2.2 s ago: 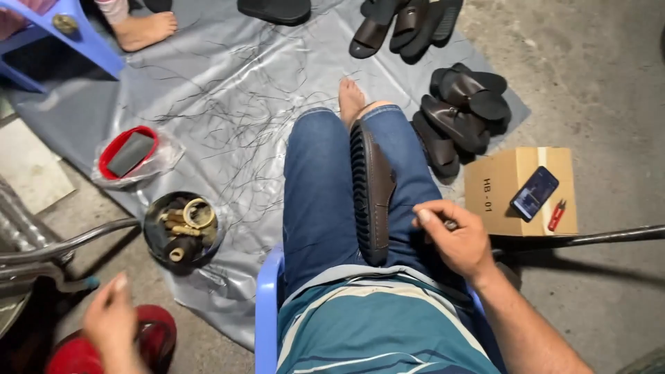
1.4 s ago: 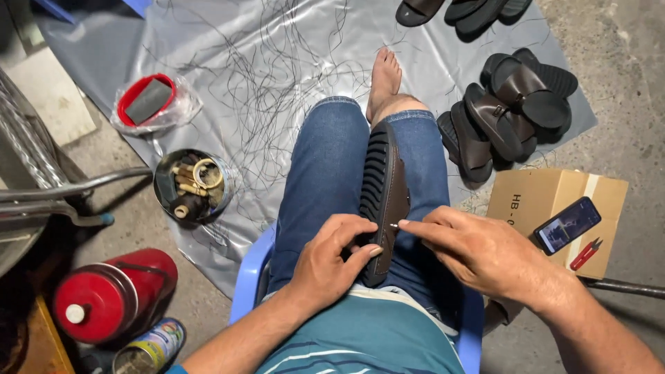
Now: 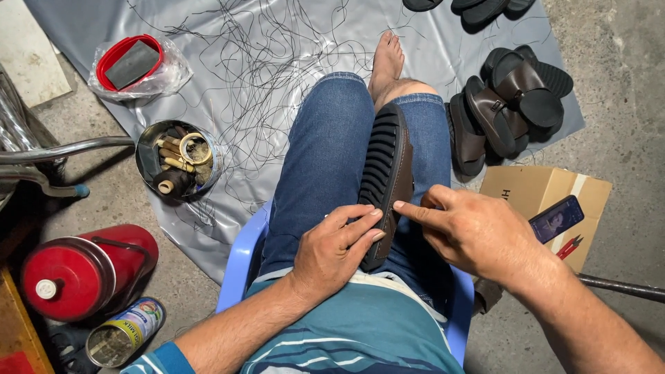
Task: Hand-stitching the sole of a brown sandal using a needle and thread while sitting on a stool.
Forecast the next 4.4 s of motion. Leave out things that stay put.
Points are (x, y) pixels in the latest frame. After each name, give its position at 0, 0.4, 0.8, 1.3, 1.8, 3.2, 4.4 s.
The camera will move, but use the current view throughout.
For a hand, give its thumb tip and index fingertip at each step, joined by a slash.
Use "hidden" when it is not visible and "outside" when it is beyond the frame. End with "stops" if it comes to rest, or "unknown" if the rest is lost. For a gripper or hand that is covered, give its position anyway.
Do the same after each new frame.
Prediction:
brown sandal with black ridged sole: (386, 185) (385, 180) (384, 174) (387, 183) (395, 183) (411, 185) (399, 190)
stitching awl needle: hidden (392, 209) (389, 204) (393, 205) (398, 204) (466, 219) hidden
dark stitching thread: hidden hidden hidden (361, 215) (385, 200) (426, 202) (448, 220)
left hand: (378, 233)/(379, 213) (378, 232)/(379, 212) (382, 226)/(385, 209) (333, 226)/(337, 223) (379, 214)/(381, 193) (415, 206)/(423, 194) (386, 238)/(393, 230)
right hand: (426, 231)/(395, 205) (421, 224)/(397, 204) (406, 215)/(394, 207) (419, 228)/(403, 204) (415, 223)/(405, 200) (441, 211)/(440, 203) (627, 230)/(628, 232)

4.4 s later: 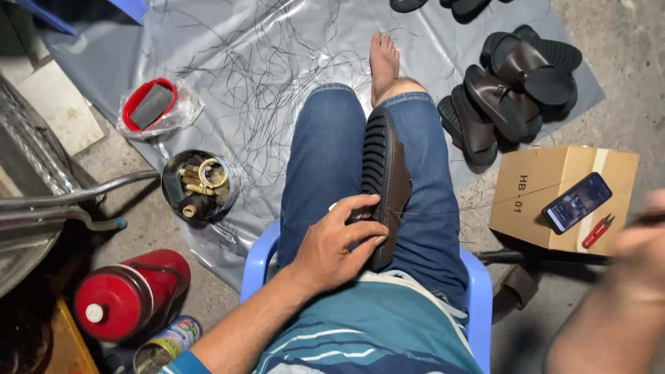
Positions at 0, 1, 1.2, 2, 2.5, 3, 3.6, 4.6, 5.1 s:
brown sandal with black ridged sole: (386, 187) (384, 182) (382, 185) (378, 175) (376, 177) (374, 174) (368, 175) (372, 181) (374, 177)
stitching awl needle: hidden (421, 202) (422, 211) (392, 196) hidden hidden (379, 199) stops
dark stitching thread: (457, 209) hidden hidden hidden hidden hidden hidden (368, 211) (363, 198)
left hand: (377, 235)/(383, 226) (367, 223)/(374, 194) (348, 219)/(364, 195) (380, 225)/(373, 198) (377, 224)/(371, 199) (378, 226)/(375, 202) (375, 229)/(366, 207) (357, 225)/(360, 205) (364, 205)/(368, 193)
right hand: (649, 195)/(653, 197) (403, 193)/(404, 192) (406, 209)/(407, 202) (427, 210)/(395, 190) (427, 209)/(392, 190) (417, 210)/(390, 193) (399, 209)/(385, 196) (401, 210)/(392, 195) (405, 214)/(389, 193)

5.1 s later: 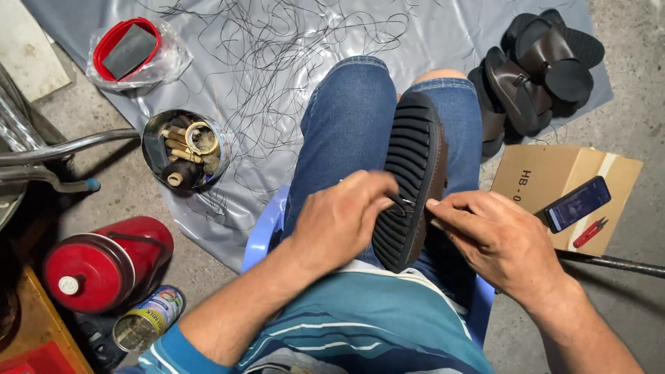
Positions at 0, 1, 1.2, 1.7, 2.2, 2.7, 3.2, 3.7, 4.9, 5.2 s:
brown sandal with black ridged sole: (412, 182) (437, 186) (439, 185) (430, 185) (428, 191) (423, 186) (420, 190) (418, 189) (414, 179) (413, 173)
stitching awl needle: (420, 205) (505, 232) (484, 224) (456, 233) (478, 230) (468, 207) (475, 225) (438, 205) (426, 201) (418, 196)
dark stitching thread: (400, 205) (469, 221) (435, 206) (424, 229) (449, 220) (434, 216) (419, 212) (403, 207) hidden hidden
left hand: (399, 212)/(405, 199) (445, 225)/(453, 215) (425, 215)/(432, 210) (414, 243)/(420, 236) (398, 236)/(412, 214) (410, 339)/(426, 343) (384, 224)/(412, 197) (392, 206)/(385, 177) (413, 225)/(411, 207) (411, 221)/(415, 203)
right hand: (440, 225)/(428, 202) (486, 238)/(485, 177) (450, 220)/(443, 207) (438, 232)/(443, 236) (492, 216)/(503, 184) (441, 188)/(435, 185) (453, 215)/(443, 201) (464, 228)/(442, 197) (446, 210)/(430, 197) (431, 207)/(428, 200)

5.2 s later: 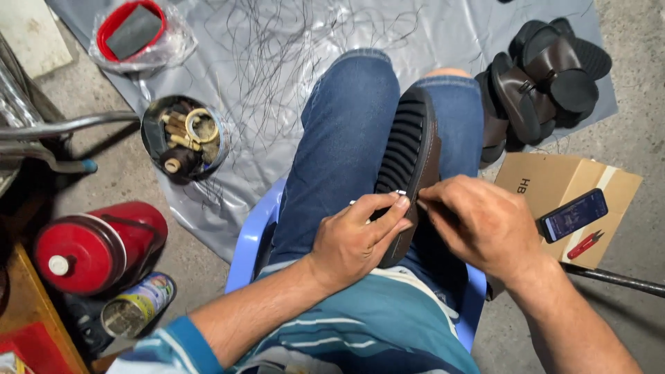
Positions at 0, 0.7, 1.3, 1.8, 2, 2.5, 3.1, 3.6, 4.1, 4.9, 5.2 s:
brown sandal with black ridged sole: (409, 171) (416, 181) (424, 175) (433, 184) (435, 186) (426, 183) (419, 186) (412, 184) (415, 186) (415, 182) (412, 177)
stitching awl needle: (412, 195) (422, 199) (453, 210) (482, 221) (476, 219) (463, 213) (448, 206) (450, 208) (439, 197) hidden hidden
dark stitching thread: hidden (402, 198) hidden hidden hidden (446, 211) hidden hidden (399, 202) hidden hidden
left hand: (404, 220)/(409, 202) (393, 201)/(401, 181) (438, 229)/(448, 182) (417, 200)/(424, 196) (420, 226)/(425, 215) (409, 227)/(420, 223) (390, 237)/(401, 234) (388, 213)/(407, 184) (292, 144)/(280, 132) (408, 224)/(406, 197) (404, 221)/(410, 199)
right hand: (425, 207)/(423, 199) (438, 218)/(429, 195) (510, 231)/(479, 186) (458, 214)/(449, 211) (455, 214)/(454, 204) (558, 214)/(548, 218) (436, 195)/(433, 186) (437, 196)/(436, 191) (464, 220)/(439, 186) (455, 216)/(425, 189) (445, 214)/(425, 185)

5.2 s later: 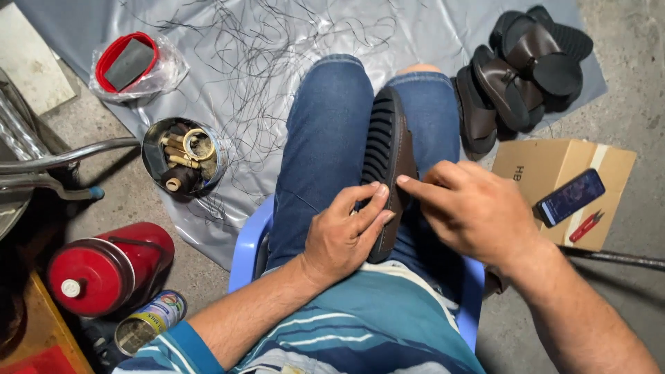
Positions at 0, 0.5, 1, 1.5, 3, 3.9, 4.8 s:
stitching awl needle: hidden (399, 182) (396, 179) hidden (430, 192) (443, 198) (404, 180)
dark stitching thread: hidden hidden (376, 176) hidden (407, 192) hidden hidden
left hand: (385, 214)/(386, 192) (361, 211)/(366, 193) (373, 183)/(381, 168) (406, 210)/(413, 166) (369, 199)/(378, 171) (356, 191)/(378, 166) (393, 205)/(385, 181)
right hand: (424, 205)/(402, 178) (412, 194)/(406, 180) (414, 198)/(402, 175) (484, 210)/(448, 169) (422, 199)/(423, 174) (421, 197)/(415, 178) (439, 196)/(406, 174)

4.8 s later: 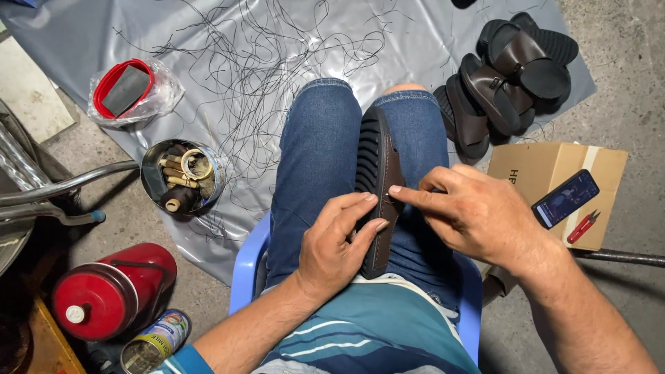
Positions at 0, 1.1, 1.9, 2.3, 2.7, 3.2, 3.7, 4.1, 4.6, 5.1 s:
brown sandal with black ridged sole: (378, 187) (372, 184) (380, 187) (381, 184) (380, 190) (378, 188) (381, 180) (383, 174) (378, 174) (374, 171)
stitching awl needle: (391, 195) hidden (448, 196) (454, 203) (463, 212) (443, 215) (425, 218) (414, 210) (426, 206) (416, 186)
dark stitching thread: hidden hidden (414, 196) (397, 197) (400, 211) hidden hidden hidden (396, 198) hidden
left hand: (381, 222)/(372, 198) (365, 223)/(376, 218) (396, 210)/(402, 198) (378, 208)/(383, 199) (369, 223)/(376, 216) (378, 225)/(385, 220) (373, 224)/(384, 220) (371, 218)/(385, 215) (353, 209)/(361, 188) (344, 207)/(361, 186)
right hand: (426, 209)/(392, 190) (404, 209)/(389, 189) (467, 212)/(434, 178) (406, 210)/(402, 210) (425, 223)/(419, 218) (404, 213)/(405, 206) (403, 210)/(400, 203) (396, 207)/(400, 205) (415, 198)/(416, 174) (394, 177)/(393, 175)

